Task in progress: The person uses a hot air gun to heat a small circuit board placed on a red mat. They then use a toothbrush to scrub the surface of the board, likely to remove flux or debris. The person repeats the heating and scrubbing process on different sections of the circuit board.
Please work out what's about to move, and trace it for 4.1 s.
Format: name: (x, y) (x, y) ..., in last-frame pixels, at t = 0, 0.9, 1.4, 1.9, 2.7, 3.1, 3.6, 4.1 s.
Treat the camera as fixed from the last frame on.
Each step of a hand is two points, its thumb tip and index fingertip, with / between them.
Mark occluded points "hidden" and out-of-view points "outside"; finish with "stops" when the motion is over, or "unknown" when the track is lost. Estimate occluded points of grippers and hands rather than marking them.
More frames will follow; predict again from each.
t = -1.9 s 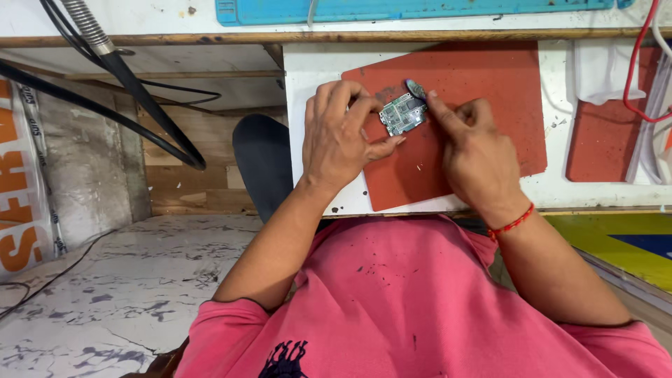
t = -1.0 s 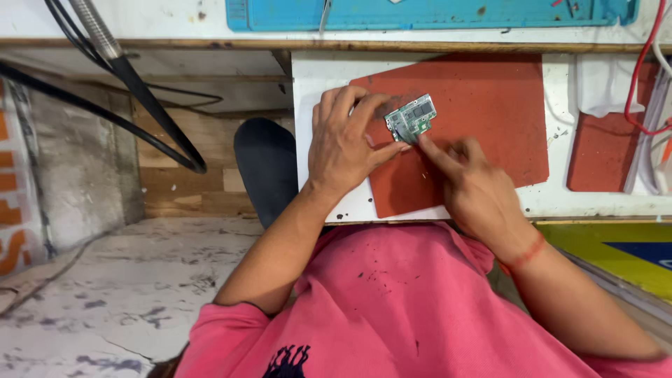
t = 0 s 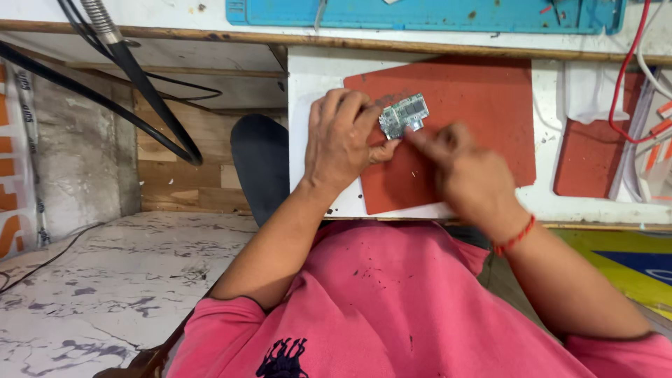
small green circuit board: (404, 116) (405, 114) (406, 159) (420, 128) (412, 132) (415, 129) (413, 122) (412, 116)
purple and green toothbrush: (401, 128) (405, 118) (400, 165) (416, 133) (427, 111) (423, 141) (427, 106) (425, 120)
left hand: (391, 147)/(380, 110) (395, 146)/(388, 103) (393, 182)/(389, 144) (408, 155)/(401, 117) (405, 158)/(387, 125) (405, 156)/(389, 122) (403, 149)/(390, 116) (403, 146)/(389, 113)
right hand: (445, 157)/(414, 125) (445, 153)/(419, 119) (438, 196)/(410, 159) (455, 163)/(428, 129) (453, 162)/(428, 128) (451, 164)/(424, 132) (453, 155)/(429, 119) (455, 163)/(431, 126)

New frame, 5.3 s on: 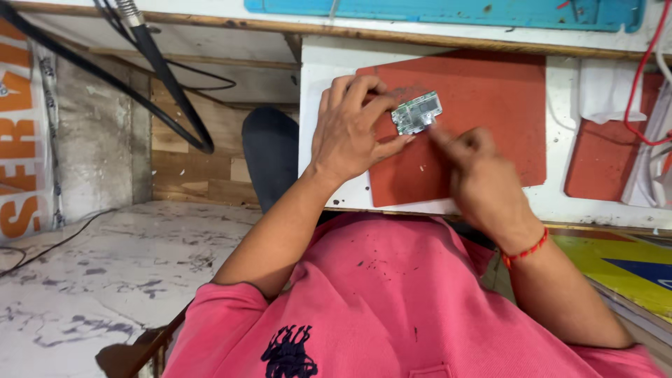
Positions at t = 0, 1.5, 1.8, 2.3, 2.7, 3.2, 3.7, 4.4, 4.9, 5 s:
purple and green toothbrush: (425, 124) (421, 115) (395, 113) (423, 121) (435, 93) (435, 106) (436, 95) (437, 114) (409, 118) (403, 117)
right hand: (456, 158)/(431, 123) (456, 154)/(427, 119) (440, 156)/(409, 120) (458, 157)/(435, 118) (466, 148)/(437, 112) (462, 146)/(441, 111) (457, 144)/(434, 110) (455, 154)/(434, 118) (447, 148)/(423, 110) (438, 160)/(413, 124)

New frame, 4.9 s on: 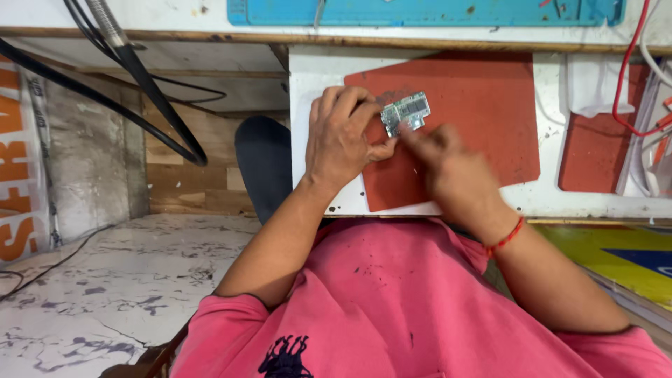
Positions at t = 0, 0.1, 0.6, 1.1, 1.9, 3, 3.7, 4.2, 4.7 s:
small green circuit board: (405, 112) (404, 115) (402, 124) (397, 130) (390, 125) (396, 138) (396, 138) (396, 138) (390, 139)
purple and green toothbrush: (398, 125) (392, 125) (418, 109) (411, 133) (417, 143) (521, 148) stops
black hot air gun handpiece: (105, 20) (105, 20) (105, 20) hidden hidden (331, 129) (291, 164) (310, 182) (303, 179)
left hand: (388, 142)/(377, 111) (388, 143)/(378, 110) (391, 148)/(383, 112) (375, 151)/(376, 117) (370, 152)/(365, 109) (310, 146)/(308, 115) (327, 142)/(340, 132) (344, 156)/(346, 141) (343, 159)/(340, 141)
right hand: (439, 152)/(413, 116) (430, 164)/(404, 130) (446, 156)/(417, 119) (450, 161)/(417, 134) (449, 171)/(429, 138) (417, 170)/(443, 119) (405, 152)/(420, 121) (423, 144)/(416, 117) (415, 140)/(402, 113)

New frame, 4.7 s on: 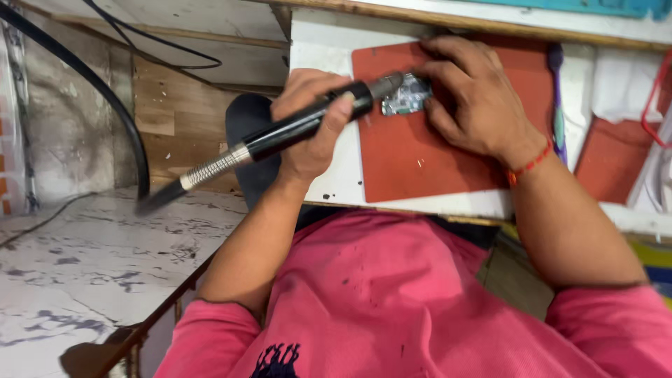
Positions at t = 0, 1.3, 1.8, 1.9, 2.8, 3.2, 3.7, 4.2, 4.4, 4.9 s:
black hot air gun handpiece: (310, 121) (315, 134) (307, 133) (310, 133) (313, 139) (313, 140) (307, 130) (303, 123) (292, 126) (294, 136)
left hand: (355, 107)/(352, 90) (351, 112)/(347, 95) (353, 119)/(348, 103) (352, 118)/(348, 103) (354, 118)/(346, 99) (354, 120)/(345, 100) (358, 117)/(347, 96) (355, 114)/(345, 94) (342, 110)/(333, 93) (340, 121)/(331, 102)
right hand: (431, 105)/(421, 72) (428, 106)/(415, 72) (425, 104)/(419, 70) (425, 102)/(419, 68) (426, 102)/(425, 71) (427, 104)/(422, 72) (430, 98)/(429, 69) (430, 99)/(425, 66) (429, 97)/(427, 66) (420, 112)/(413, 71)

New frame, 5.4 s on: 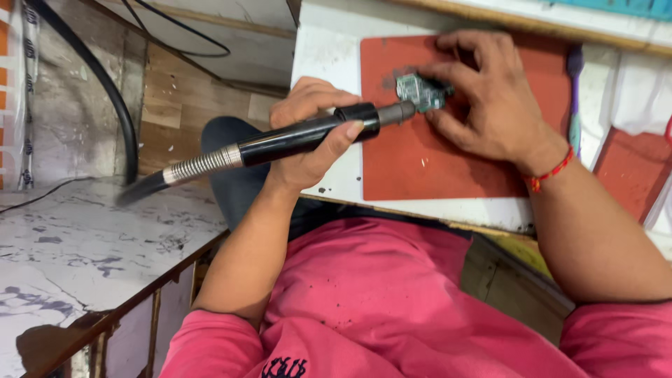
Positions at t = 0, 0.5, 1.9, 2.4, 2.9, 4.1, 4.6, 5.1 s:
small green circuit board: (422, 91) (426, 86) (427, 83) (418, 83) (410, 93) (414, 71) (420, 78) (422, 77)
black hot air gun handpiece: (311, 135) (308, 128) (315, 123) (311, 120) (307, 118) (298, 116) (309, 123) (307, 116)
left hand: (353, 114)/(345, 93) (357, 115)/(351, 97) (364, 115)/(354, 93) (367, 115)/(356, 93) (360, 108)/(347, 83) (348, 105)/(336, 85) (352, 105)/(343, 87) (355, 109)/(342, 89)
right hand: (436, 111)/(431, 69) (440, 107)/(438, 66) (441, 104)/(438, 58) (446, 89)/(440, 54) (437, 96)/(434, 62) (432, 101)/(453, 80) (451, 83)/(435, 57) (443, 98)/(434, 55)

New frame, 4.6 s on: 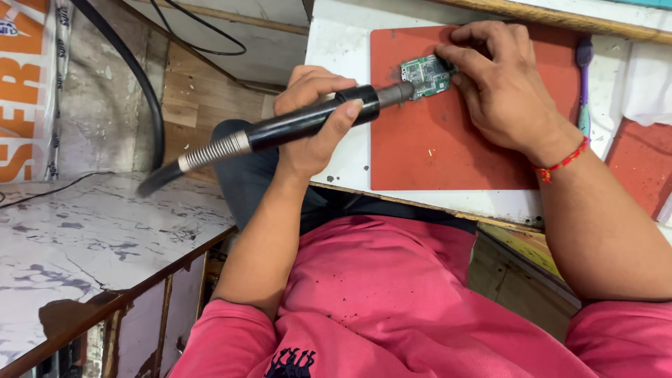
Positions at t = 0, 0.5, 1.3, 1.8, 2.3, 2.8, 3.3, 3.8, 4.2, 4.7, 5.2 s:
small green circuit board: (426, 76) (428, 74) (424, 75) (424, 72) (418, 78) (413, 91) (414, 90) (416, 92) (416, 92) (417, 79) (417, 80)
left hand: (358, 101)/(349, 84) (360, 105)/(348, 86) (357, 102)/(346, 83) (359, 104)/(346, 85) (368, 115)/(359, 90) (368, 110)/(356, 88) (369, 105)/(357, 80) (369, 105)/(357, 81) (368, 104)/(355, 82) (374, 114)/(364, 92) (376, 116)/(366, 93)
right hand: (457, 80)/(441, 54) (449, 95)/(440, 52) (447, 94)/(437, 56) (441, 95)/(444, 52) (449, 88)/(439, 56) (442, 93)/(439, 65) (444, 95)/(438, 65) (446, 95)/(441, 66) (443, 93)/(439, 65) (448, 86)/(447, 58) (446, 86)/(447, 59)

